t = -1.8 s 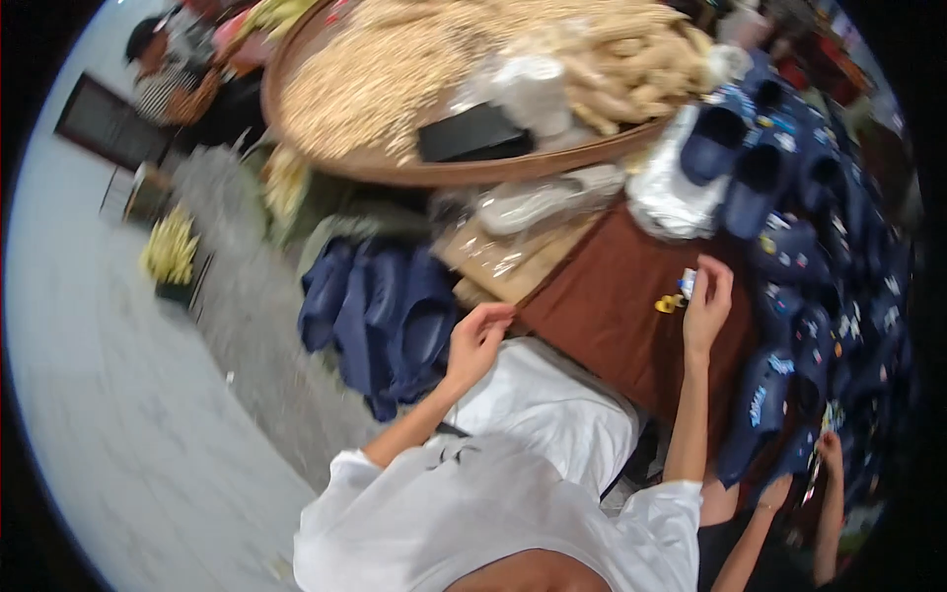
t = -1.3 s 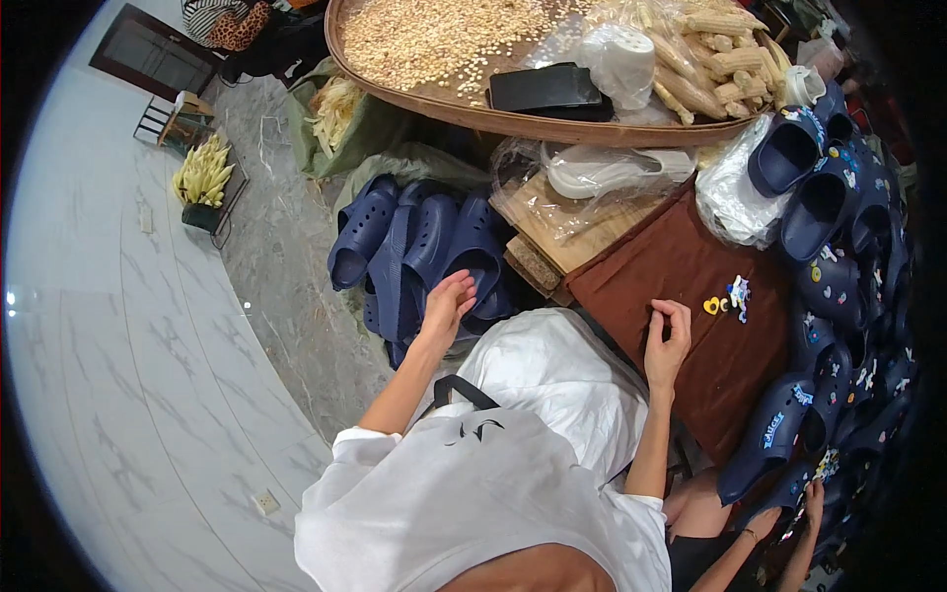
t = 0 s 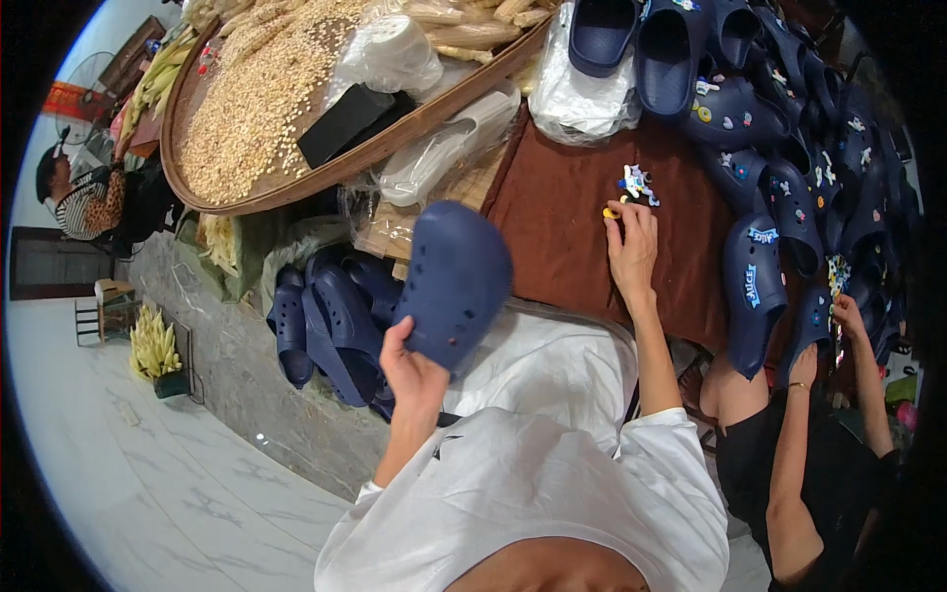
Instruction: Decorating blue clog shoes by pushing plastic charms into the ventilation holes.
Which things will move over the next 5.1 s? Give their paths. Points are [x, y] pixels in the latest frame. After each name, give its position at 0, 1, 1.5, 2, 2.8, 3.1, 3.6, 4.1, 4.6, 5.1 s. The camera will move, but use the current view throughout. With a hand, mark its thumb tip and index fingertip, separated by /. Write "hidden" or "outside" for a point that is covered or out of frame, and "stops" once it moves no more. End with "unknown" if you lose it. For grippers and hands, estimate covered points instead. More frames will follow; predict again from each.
navy clog: [453, 287] [510, 278] [518, 280] [527, 291] stops
yellow heart charm: [610, 213] [558, 253] [563, 256] [571, 264] [586, 260] [576, 263] [576, 260] [568, 263] [576, 275] [572, 279]
left hand: [403, 319]/[423, 295] [517, 299]/[534, 274] [523, 292]/[536, 259] [543, 316]/[556, 286] [546, 312]/[559, 280] [542, 314]/[559, 278] [542, 319]/[558, 280] [529, 324]/[543, 285] [533, 315]/[555, 271] [536, 318]/[555, 278]
right hand: [611, 220]/[613, 205] [569, 242]/[567, 236] [572, 246]/[573, 241] [570, 253]/[576, 256] [571, 260]/[583, 258] [571, 248]/[579, 255] [580, 258]/[595, 241] [569, 260]/[582, 227] [584, 279]/[597, 240] [575, 280]/[595, 241]

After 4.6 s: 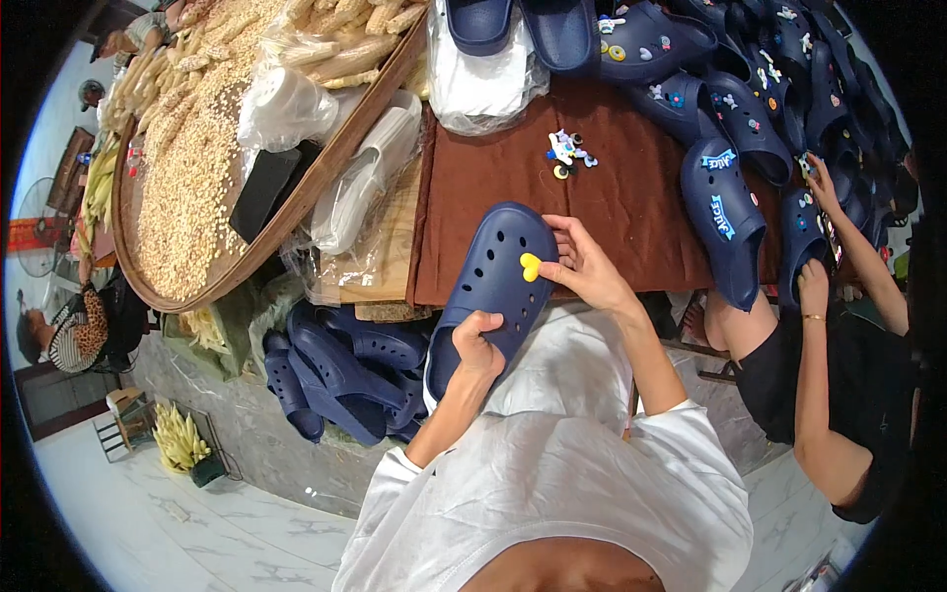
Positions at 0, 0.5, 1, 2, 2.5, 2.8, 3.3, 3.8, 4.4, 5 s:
navy clog: [490, 296] [491, 296] [495, 298] [491, 304] [471, 313] [471, 312] [488, 312] [477, 317] [488, 306] [490, 297]
yellow heart charm: [530, 266] [527, 270] [536, 282] [540, 276] [538, 292] [538, 293] [543, 295] [537, 298] [541, 285] [543, 278]
white cartoon dog charm with blue hat: [564, 147] [564, 147] [563, 144] [521, 242] [519, 260] [520, 257] [520, 257] [520, 262] [522, 249] [524, 238]
left hand: [496, 321]/[508, 268] [500, 323]/[511, 274] [483, 312]/[492, 282] [470, 303]/[496, 269] [488, 323]/[499, 285] [484, 326]/[497, 285] [470, 317]/[495, 283] [483, 333]/[497, 294] [475, 298]/[492, 279] [485, 280]/[497, 262]
right hand: [538, 267]/[542, 221] [532, 270]/[542, 223] [575, 167]/[576, 153] [527, 251]/[525, 238] [529, 270]/[523, 246] [522, 270]/[527, 245] [526, 262]/[539, 236] [523, 265]/[513, 224] [532, 250]/[520, 218] [526, 253]/[519, 216]

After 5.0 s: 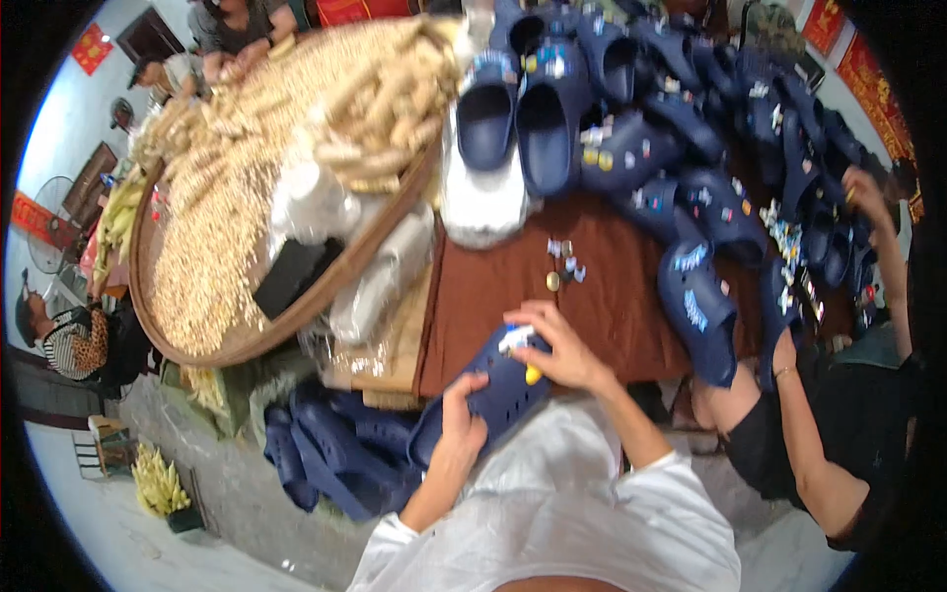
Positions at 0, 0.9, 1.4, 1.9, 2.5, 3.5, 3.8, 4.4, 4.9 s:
navy clog: [485, 391] [480, 390] [475, 388] [480, 385] [484, 384] [486, 385] [475, 378] [459, 375] [476, 368]
yellow heart charm: [533, 374] [532, 369] [526, 365] [533, 360] [533, 361] [533, 367] [527, 360] [525, 353] [523, 346]
white cartoon dog charm with blue hat: [516, 340] [517, 335] [512, 329] [518, 330] [518, 330] [520, 335] [515, 328] [517, 320] [502, 315]
small lavender heart charm: [579, 274] [579, 274] [579, 274] [579, 274] hidden [554, 299] [556, 304] [510, 346] [529, 325]
left hand: [482, 377]/[492, 360] [484, 366]/[498, 357] [477, 360]/[494, 352] [469, 359]/[490, 352] [471, 359]/[491, 352] [471, 367]/[495, 357] [472, 368]/[487, 352] [484, 365]/[490, 348] [457, 363]/[482, 342]
right hand: [518, 353]/[512, 321] [512, 350]/[517, 315] [508, 343]/[511, 310] [531, 330]/[527, 304] [573, 285]/[574, 269] [556, 304]/[554, 294] [558, 308]/[555, 295] [518, 351]/[514, 337] [533, 336]/[532, 320]

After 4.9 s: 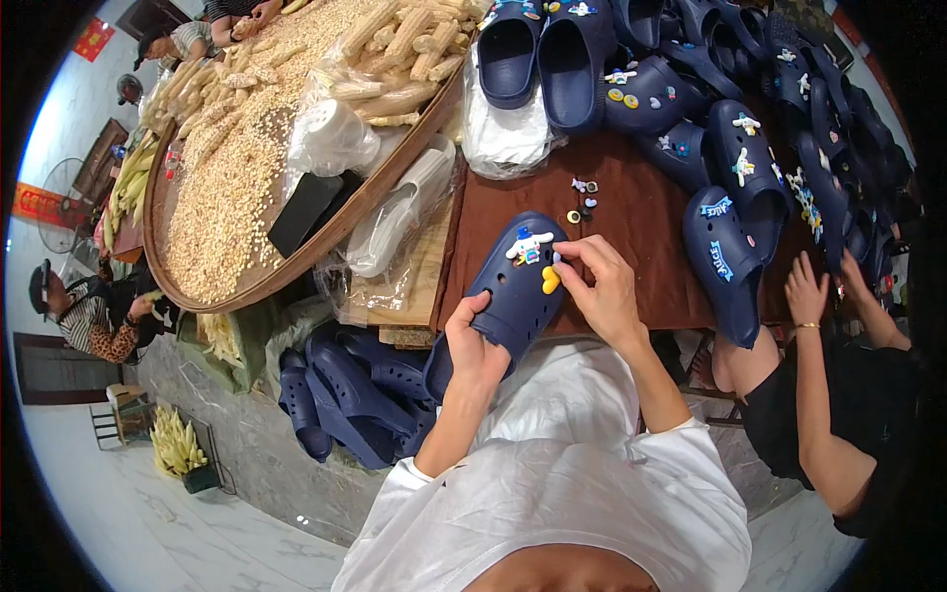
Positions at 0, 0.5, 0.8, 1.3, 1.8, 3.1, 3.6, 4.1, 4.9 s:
navy clog: [500, 300] [504, 313] [497, 308] [498, 315] [510, 315] [516, 315] [520, 311] [513, 314] [512, 312]
yellow heart charm: [549, 280] [551, 285] [551, 287] [557, 295] [563, 299] [555, 298] stops
white cartoon dog charm with blue hat: [528, 246] [530, 255] [537, 255] [546, 263] [547, 265] [536, 265] stops
small lavender heart charm: [556, 256] [555, 262] [561, 264] [562, 275] [566, 278] [559, 273] stops
small lavender heart charm: [590, 203] [590, 203] [590, 203] [590, 203] [590, 203] [590, 203] [586, 209] [556, 303] [552, 310]
left hand: [481, 294]/[507, 274] [494, 301]/[514, 278] [498, 306]/[510, 286] [501, 314]/[517, 294] [494, 303]/[520, 292] [479, 305]/[505, 294] [482, 301]/[507, 290] [530, 319]/[522, 300] [527, 328]/[523, 304]
right hand: [561, 268]/[560, 251] [556, 268]/[559, 256] [556, 263]/[559, 228] [555, 273]/[557, 241] [563, 276]/[573, 250] [594, 208]/[594, 201] [590, 213]/[593, 207] [558, 320]/[559, 314] [551, 321]/[578, 301]

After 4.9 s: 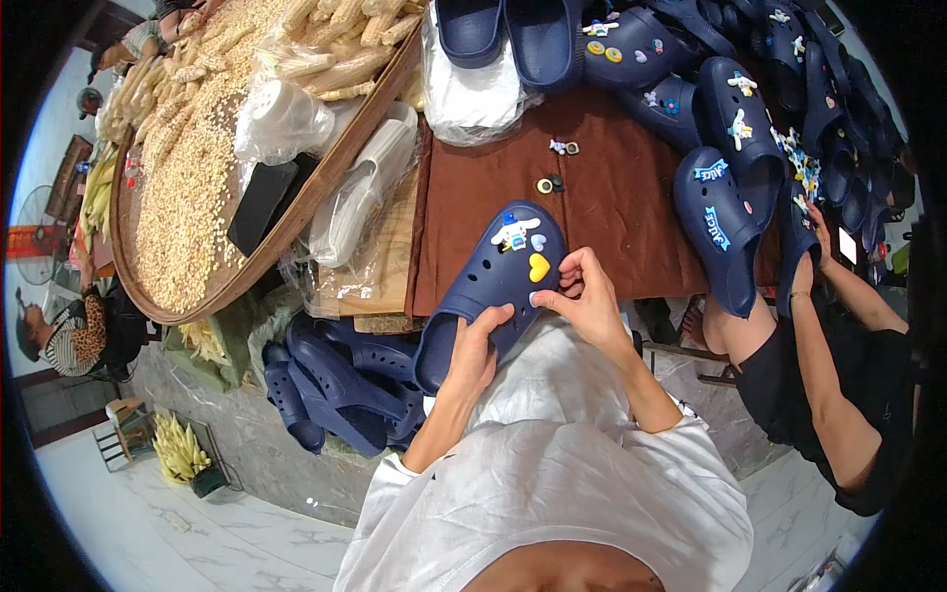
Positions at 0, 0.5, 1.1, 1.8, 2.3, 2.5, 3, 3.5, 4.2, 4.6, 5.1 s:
yellow heart charm: [539, 266] [534, 258] [536, 256] [535, 258] [530, 255] [522, 243] stops
white cartoon dog charm with blue hat: [513, 231] [507, 225] [509, 224] [507, 224] [503, 223] [492, 216] stops
small lavender heart charm: [539, 241] [531, 233] [533, 232] [531, 233] [527, 230] [516, 220] stops
small lavender heart charm: [534, 297] [534, 290] [537, 291] [532, 288] [529, 283] [526, 274] stops
small multicolored charm with black back: [556, 184] [556, 184] [561, 190] [524, 305] [521, 300] [521, 288] stops
small pale round charm: [571, 148] [571, 148] [571, 148] [571, 148] [571, 148] [571, 148] [570, 146] [528, 288] [518, 301] stops
right hand: [533, 298]/[562, 274] [570, 245]/[569, 241] [562, 199]/[566, 181] [531, 302]/[530, 296] [524, 299]/[537, 294] [547, 256]/[549, 257] [567, 148]/[574, 138] [532, 287]/[530, 279] [524, 300]/[522, 292] stops

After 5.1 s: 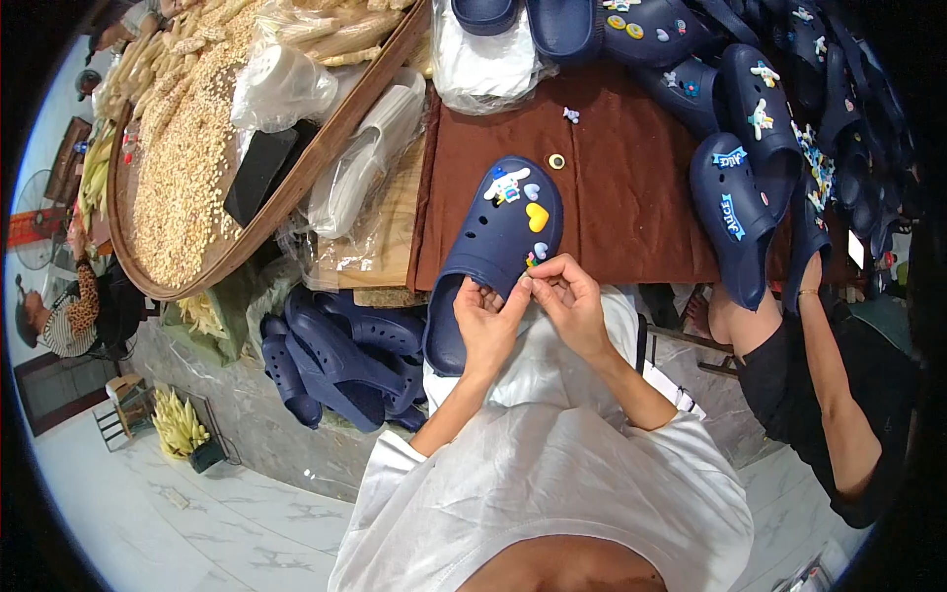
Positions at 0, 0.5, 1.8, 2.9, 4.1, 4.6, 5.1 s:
yellow heart charm: [537, 218] [540, 216] hidden hidden [543, 251] [557, 224] hidden
white cartoon dog charm with blue hat: [505, 185] [508, 184] [521, 203] [542, 213] [526, 214] [540, 199] [544, 207]
small lavender heart charm: [531, 191] [535, 191] hidden hidden [549, 226] [561, 207] [561, 213]
small lavender heart charm: [540, 250] [542, 248] hidden hidden [535, 278] hidden hidden
small multicolored charm with black back: [531, 262] [534, 263] hidden hidden [523, 295] hidden hidden
small pale round charm: [527, 277] [526, 277] hidden hidden [507, 312] hidden hidden
round yellow button charm: [556, 161] [556, 161] hidden [509, 259] [484, 251] [504, 244] [501, 250]
small lavender bow charm: [571, 115] [571, 115] [571, 115] [571, 115] [571, 118] [520, 260] [490, 268]
left hand: [525, 280]/[507, 257] [531, 274]/[508, 249] [492, 257]/[486, 242] [508, 259]/[499, 240] [449, 264]/[470, 250] [478, 269]/[494, 252] [500, 272]/[488, 247]
right hand: [532, 283]/[529, 275] [572, 243]/[567, 236] [498, 247]/[501, 242] [519, 255]/[517, 244] [571, 122]/[575, 109] [523, 266]/[532, 247] [505, 282]/[508, 258]

